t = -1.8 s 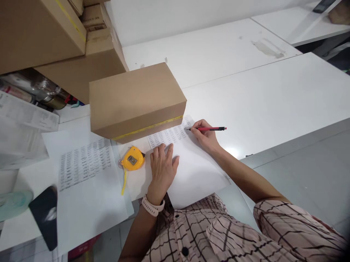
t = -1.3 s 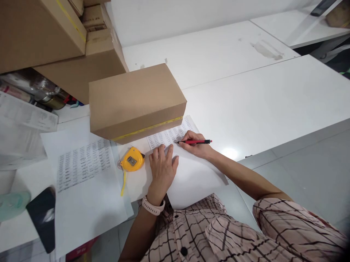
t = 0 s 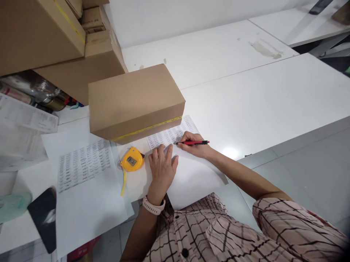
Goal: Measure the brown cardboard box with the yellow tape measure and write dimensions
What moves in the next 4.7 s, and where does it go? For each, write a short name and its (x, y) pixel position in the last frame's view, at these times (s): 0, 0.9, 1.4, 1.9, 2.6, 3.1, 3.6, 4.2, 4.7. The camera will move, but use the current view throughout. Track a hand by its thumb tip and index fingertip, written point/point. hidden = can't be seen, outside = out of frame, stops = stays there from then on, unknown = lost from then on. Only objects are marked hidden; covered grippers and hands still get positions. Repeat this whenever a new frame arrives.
yellow tape measure: (132, 160) (132, 160) (132, 160) (132, 160) (132, 160) (132, 160) (138, 158) (144, 195) (27, 128)
red and black pen: (193, 143) (205, 135) (213, 128) (217, 130) (219, 132) (199, 138) (193, 137) stops
white paper sheet with a few handwritten rows: (186, 162) (186, 162) (186, 162) (186, 163) (187, 163) (187, 175) stops
left hand: (175, 155)/(171, 145) (175, 156)/(171, 146) (176, 156)/(171, 146) (182, 153)/(179, 143) (197, 143)/(194, 134) (166, 170)/(162, 157) (146, 164)/(134, 150) (147, 208)/(148, 179) (13, 113)/(28, 117)
right hand: (178, 145)/(185, 144) (188, 136)/(194, 137) (199, 118)/(198, 122) (199, 119)/(199, 121) (202, 119)/(199, 120) (201, 127)/(192, 121) (209, 125)/(200, 118) (160, 198)/(167, 189) (184, 61)/(187, 72)

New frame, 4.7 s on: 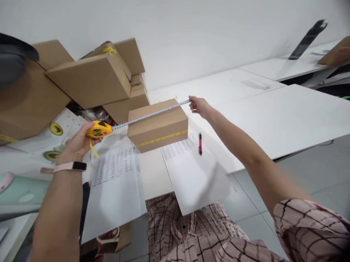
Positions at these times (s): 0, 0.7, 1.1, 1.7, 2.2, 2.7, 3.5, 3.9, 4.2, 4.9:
yellow tape measure: (100, 130) (113, 125) (112, 123) (163, 152) (164, 153) (130, 161) (167, 177) (151, 167) (121, 160) (122, 129)
brown cardboard box with yellow tape stripe: (158, 125) (158, 125) (158, 125) (158, 125) (158, 125) (158, 125) (158, 125) (158, 125) (153, 127) (151, 115)
left hand: (98, 122)/(101, 125) (112, 117)/(115, 120) (113, 117)/(117, 120) (163, 146)/(168, 143) (162, 143)/(170, 142) (136, 160)/(127, 149) (175, 180)/(169, 167) (158, 169)/(151, 156) (123, 156)/(117, 152) (122, 123)/(124, 121)
right hand: (189, 95)/(191, 101) (173, 106)/(177, 113) (171, 106)/(177, 114) (144, 96)/(151, 101) (147, 105)/(155, 107) (173, 93)/(174, 100) (170, 120)/(157, 116) (163, 147)/(159, 146) (175, 127)/(175, 112) (159, 86)/(162, 92)

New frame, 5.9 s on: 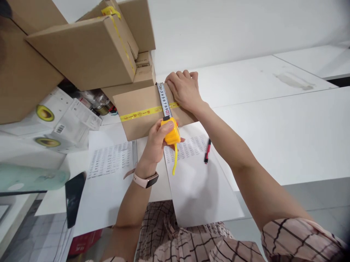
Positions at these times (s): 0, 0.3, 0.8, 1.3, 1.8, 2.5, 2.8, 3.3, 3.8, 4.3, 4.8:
yellow tape measure: (171, 132) (172, 138) (175, 151) (174, 184) (179, 188) (141, 147) (151, 108) (149, 110) stops
red and black pen: (208, 151) (208, 151) (208, 151) (208, 151) (208, 147) (208, 145) (208, 145) (217, 143) (202, 169) (185, 168) (184, 165)
brown cardboard box with yellow tape stripe: (155, 111) (154, 112) (154, 113) (160, 115) stops
white paper sheet with a few handwritten rows: (199, 179) (199, 179) (199, 179) (199, 179) (199, 179) (199, 179) (199, 179) (199, 179) (190, 170) stops
left hand: (174, 120)/(177, 122) (176, 131)/(174, 129) (180, 149)/(174, 138) (182, 193)/(173, 170) (189, 202)/(177, 169) (160, 160)/(129, 139) (160, 121)/(148, 94) (177, 170)/(177, 159) (188, 197)/(177, 169) (175, 184)/(175, 174) (173, 181)/(173, 172)
right hand: (168, 79)/(166, 80) (167, 82)/(159, 81) (165, 83)/(160, 79) (171, 123)/(171, 115) (182, 148)/(177, 149) (205, 149)/(204, 147) (209, 151)/(205, 146) (219, 148)/(212, 142) (204, 165)/(191, 158) (168, 163)/(172, 164) (167, 164)/(174, 167)

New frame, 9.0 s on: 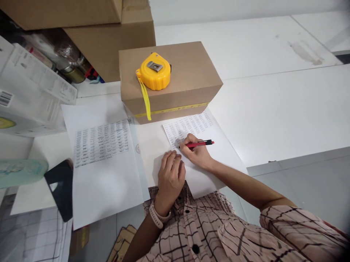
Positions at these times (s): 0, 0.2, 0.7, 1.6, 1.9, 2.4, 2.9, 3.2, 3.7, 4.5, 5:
yellow tape measure: (154, 72) (154, 72) (154, 72) (191, 100) (185, 114) (38, 91) (74, 76) (76, 72) (147, 147) (173, 148) (121, 128)
red and black pen: (197, 144) (201, 143) (218, 146) (199, 140) stops
left hand: (182, 164)/(184, 157) (182, 164)/(184, 156) (175, 156)/(174, 148) (205, 99)/(193, 80) (205, 112)/(190, 86) (7, 54)/(37, 72) (59, 56)/(76, 67) (64, 55)/(80, 66) (150, 149)/(156, 120) (180, 150)/(174, 131) (127, 125)/(115, 112)
right hand: (180, 145)/(187, 148) (183, 140)/(188, 144) (216, 143)/(206, 132) (231, 128)/(218, 117) (260, 96)/(214, 107) (226, 35)/(233, 37) (196, 57)/(195, 69) (195, 57)/(196, 70) (172, 20)/(174, 35) (159, 5)/(157, 19) (205, 77)/(197, 64)

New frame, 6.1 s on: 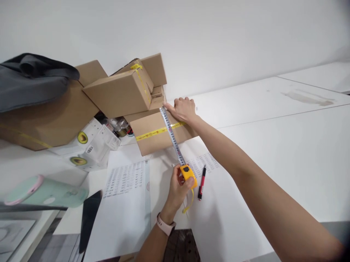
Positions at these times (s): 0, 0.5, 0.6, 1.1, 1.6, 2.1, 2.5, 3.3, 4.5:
yellow tape measure: (188, 176) (190, 176) (192, 177) (192, 178) (191, 179) (184, 200) (185, 233) (165, 204) (184, 127)
brown cardboard box with yellow tape stripe: (164, 132) (164, 132) (164, 132) (164, 132) (165, 132) (167, 140) stops
left hand: (193, 176)/(187, 167) (199, 178)/(188, 168) (201, 180)/(189, 169) (199, 182)/(188, 168) (199, 183)/(189, 169) (193, 210)/(178, 184) (191, 252)/(181, 208) (171, 216)/(158, 187) (191, 138)/(184, 119)
right hand: (163, 102)/(173, 107) (161, 105)/(174, 107) (162, 106)/(174, 107) (163, 108)/(174, 110) (163, 109)/(174, 110) (170, 117)/(179, 118) (193, 133)/(190, 130) (199, 181)/(202, 184) (207, 181)/(205, 181)

